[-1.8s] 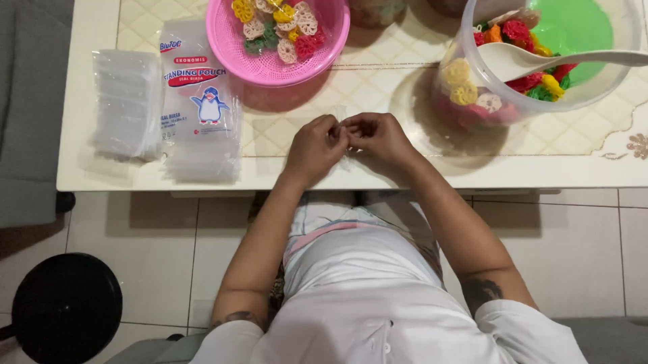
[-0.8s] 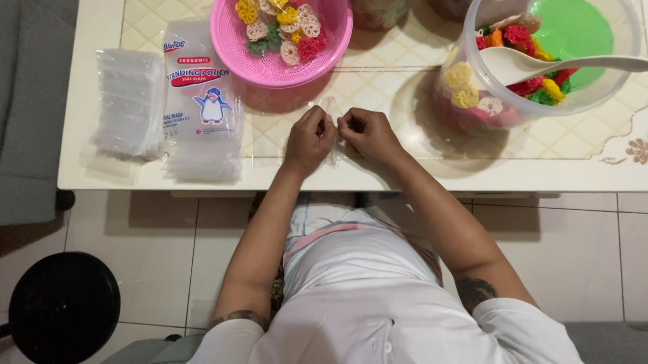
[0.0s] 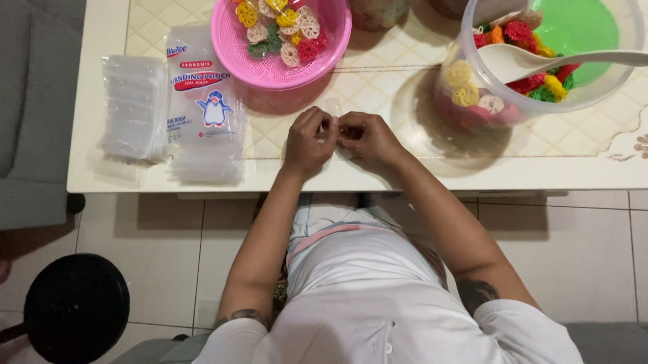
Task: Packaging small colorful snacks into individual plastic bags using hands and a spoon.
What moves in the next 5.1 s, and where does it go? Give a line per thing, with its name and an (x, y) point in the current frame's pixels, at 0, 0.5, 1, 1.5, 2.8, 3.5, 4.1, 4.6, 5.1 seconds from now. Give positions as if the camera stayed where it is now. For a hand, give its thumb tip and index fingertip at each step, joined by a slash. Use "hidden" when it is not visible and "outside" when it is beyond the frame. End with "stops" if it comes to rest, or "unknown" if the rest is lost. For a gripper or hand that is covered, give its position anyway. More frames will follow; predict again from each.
clear plastic zip pouch: (336, 127) (328, 142) (328, 140) (323, 136) (337, 124) stops
clear open tub of colorful snacks: (537, 57) (537, 57) (537, 57) (537, 57) (474, 56) (473, 62) stops
white plastic spoon: (543, 62) (543, 62) (543, 62) (543, 62) (543, 62) (470, 67) (458, 68) (450, 83) (457, 81)
left hand: (337, 120)/(332, 128) (340, 179)/(332, 101) (340, 173)/(336, 107) (337, 171)/(330, 103) (355, 153)/(337, 91) stops
right hand: (336, 142)/(330, 131) (327, 156)/(326, 122) (329, 154)/(326, 121) (335, 140)/(329, 116) (402, 88)/(421, 106) (496, 67)/(498, 77) (476, 67)/(506, 85) (468, 84)/(474, 90) (477, 76)/(493, 90)

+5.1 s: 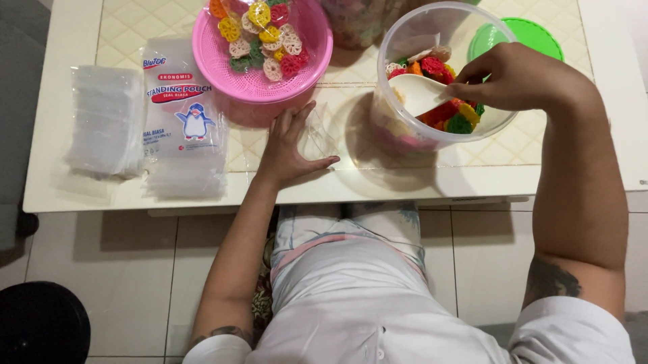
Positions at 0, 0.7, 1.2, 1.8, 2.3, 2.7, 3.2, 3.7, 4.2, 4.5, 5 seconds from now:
clear plastic zip pouch: (317, 136) (317, 135) (325, 124) (332, 114) (325, 118) (323, 117) (323, 118) (321, 118) (322, 117) (325, 121) (334, 125)
white plastic spoon: (435, 94) (444, 73) (454, 54) (418, 63) (452, 81) (436, 82) (431, 87) (444, 102) (446, 96) (462, 66) (401, 96)
cream wheel snack: hidden (404, 83) (404, 68) hidden hidden hidden hidden hidden hidden hidden hidden
yellow wheel snack: hidden hidden hidden hidden hidden hidden hidden hidden (403, 101) (410, 72) (348, 113)
left hand: (337, 161)/(313, 102) (336, 161)/(313, 103) (345, 153)/(314, 75) (358, 139)/(325, 65) (347, 146)/(316, 75) (343, 146)/(314, 76) (342, 146)/(312, 77) (341, 146)/(311, 77) (342, 146)/(311, 77) (346, 150)/(316, 76) (361, 152)/(327, 76)
right hand: (448, 91)/(462, 104) (465, 76)/(472, 81) (480, 57)/(490, 66) (432, 62)/(453, 76) (460, 77)/(480, 92) (442, 77)/(454, 86) (437, 82)/(452, 92) (449, 100)/(461, 106) (452, 93)/(464, 97) (474, 67)/(494, 80) (410, 90)/(431, 98)

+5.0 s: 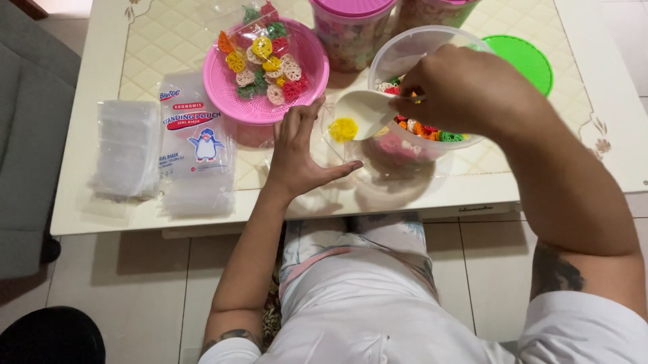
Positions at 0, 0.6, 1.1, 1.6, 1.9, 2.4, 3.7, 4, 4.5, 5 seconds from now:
white plastic spoon: (379, 109) (440, 93) (415, 112) (403, 118) (425, 109) (416, 103) (436, 80) (432, 78) (429, 76) (421, 89)
yellow wheel snack: hidden hidden hidden hidden (392, 116) (375, 111) (314, 162) stops
orange wheel snack: hidden hidden hidden hidden hidden hidden (406, 89) (401, 81) (391, 84) (379, 100)
right hand: (399, 106)/(420, 112) (456, 90)/(474, 94) (421, 112)/(434, 111) (410, 121)/(431, 110) (434, 106)/(451, 115) (430, 100)/(449, 106) (452, 79)/(475, 85) (444, 81)/(456, 83) (440, 77)/(458, 91) (440, 89)/(457, 101)

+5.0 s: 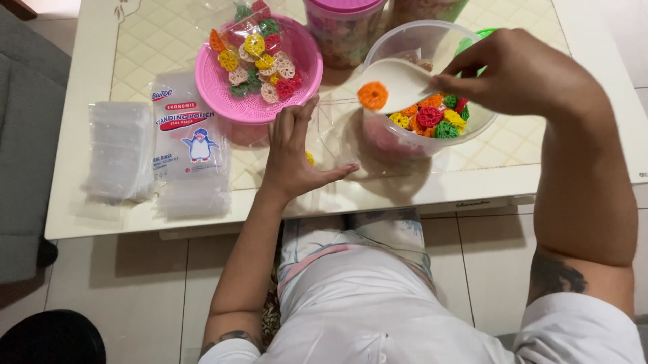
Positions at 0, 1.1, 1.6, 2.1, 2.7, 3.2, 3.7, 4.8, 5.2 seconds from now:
white plastic spoon: (415, 84) (429, 90) (423, 115) (426, 94) (384, 113) (430, 80) (407, 104) (413, 88) (422, 81)
orange wheel snack: (373, 96) (313, 151) (313, 151) (313, 150) (318, 143) (312, 144) (311, 146) (310, 146) (315, 148)
yellow wheel snack: hidden hidden (385, 134) (391, 106) (348, 138) (319, 160) (319, 161) (318, 161) (323, 163)
right hand: (433, 84)/(451, 95) (447, 85)/(464, 87) (433, 114)/(443, 112) (443, 91)/(476, 109) (408, 108)/(440, 116) (452, 77)/(472, 78) (421, 103)/(428, 102) (430, 90)/(446, 102) (445, 82)/(461, 90)

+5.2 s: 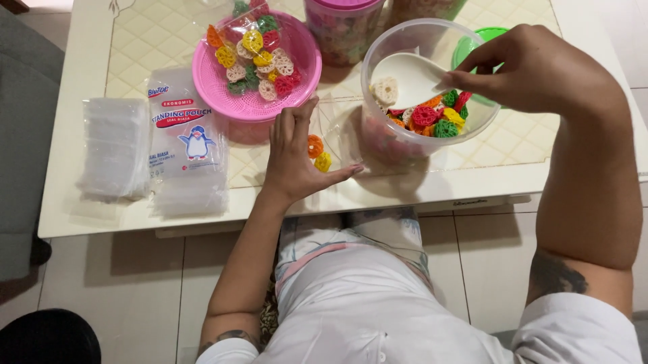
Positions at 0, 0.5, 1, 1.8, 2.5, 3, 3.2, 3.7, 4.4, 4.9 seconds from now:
clear plastic zip pouch: (333, 141) (336, 143) (322, 142) (323, 141) (326, 143) (328, 149) (333, 146) (335, 142) (330, 126) (328, 133)
clear open tub of colorful snacks: (425, 88) (425, 88) (425, 88) (434, 84) (478, 69) (473, 76) stops
white plastic spoon: (426, 79) (384, 111) (423, 88) (485, 74) stops
cream wheel snack: hidden hidden hidden hidden hidden hidden (317, 180) (324, 180) (332, 167) hidden
orange wheel snack: (315, 147) (319, 148) (305, 150) (306, 149) (311, 148) (321, 138) (330, 136) (329, 137) (318, 131) (316, 147)
yellow wheel snack: (323, 162) (329, 164) (314, 163) (315, 160) (319, 159) (333, 143) (348, 141) (351, 136) (335, 117) (327, 128)
cream wheel snack: (385, 91) hidden hidden hidden hidden hidden (327, 154) (325, 157) (319, 151) hidden
left hand: (360, 171)/(315, 98) (366, 171)/(321, 98) (349, 168)/(303, 101) (348, 167)/(308, 102) (352, 168)/(311, 104) (361, 140)/(308, 96) (328, 135)/(317, 113) (324, 165)/(322, 143) (303, 130)/(308, 123) (338, 165)/(329, 142)
right hand: (445, 80)/(461, 88) (405, 108)/(438, 122) (441, 95)/(445, 95) (402, 138)/(419, 135) (429, 102)/(453, 77) (331, 178)/(332, 161) (334, 157)/(335, 147) (330, 159)/(338, 149) (332, 167)/(338, 158) (328, 166)/(335, 153)

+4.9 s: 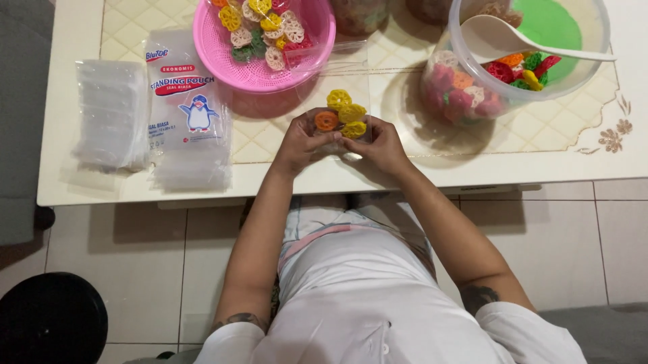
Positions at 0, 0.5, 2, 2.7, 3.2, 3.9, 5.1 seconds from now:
clear plastic zip pouch: (339, 106) (326, 101) (333, 103) (341, 113) (341, 115) (343, 107) (340, 112)
yellow wheel snack: (339, 100) (325, 96) (333, 98) (341, 107) stops
left hand: (348, 141)/(341, 115) (318, 107)/(321, 102) (331, 131)/(328, 103) (340, 130)/(339, 114) (338, 132)/(337, 114) (321, 113)/(336, 105) (310, 105)/(337, 103)
right hand: (337, 141)/(345, 127) (343, 144)/(342, 139) (346, 144)/(356, 150) (339, 143)/(340, 132) (342, 153)/(345, 142) (339, 141)/(341, 130) (335, 155)/(339, 133)

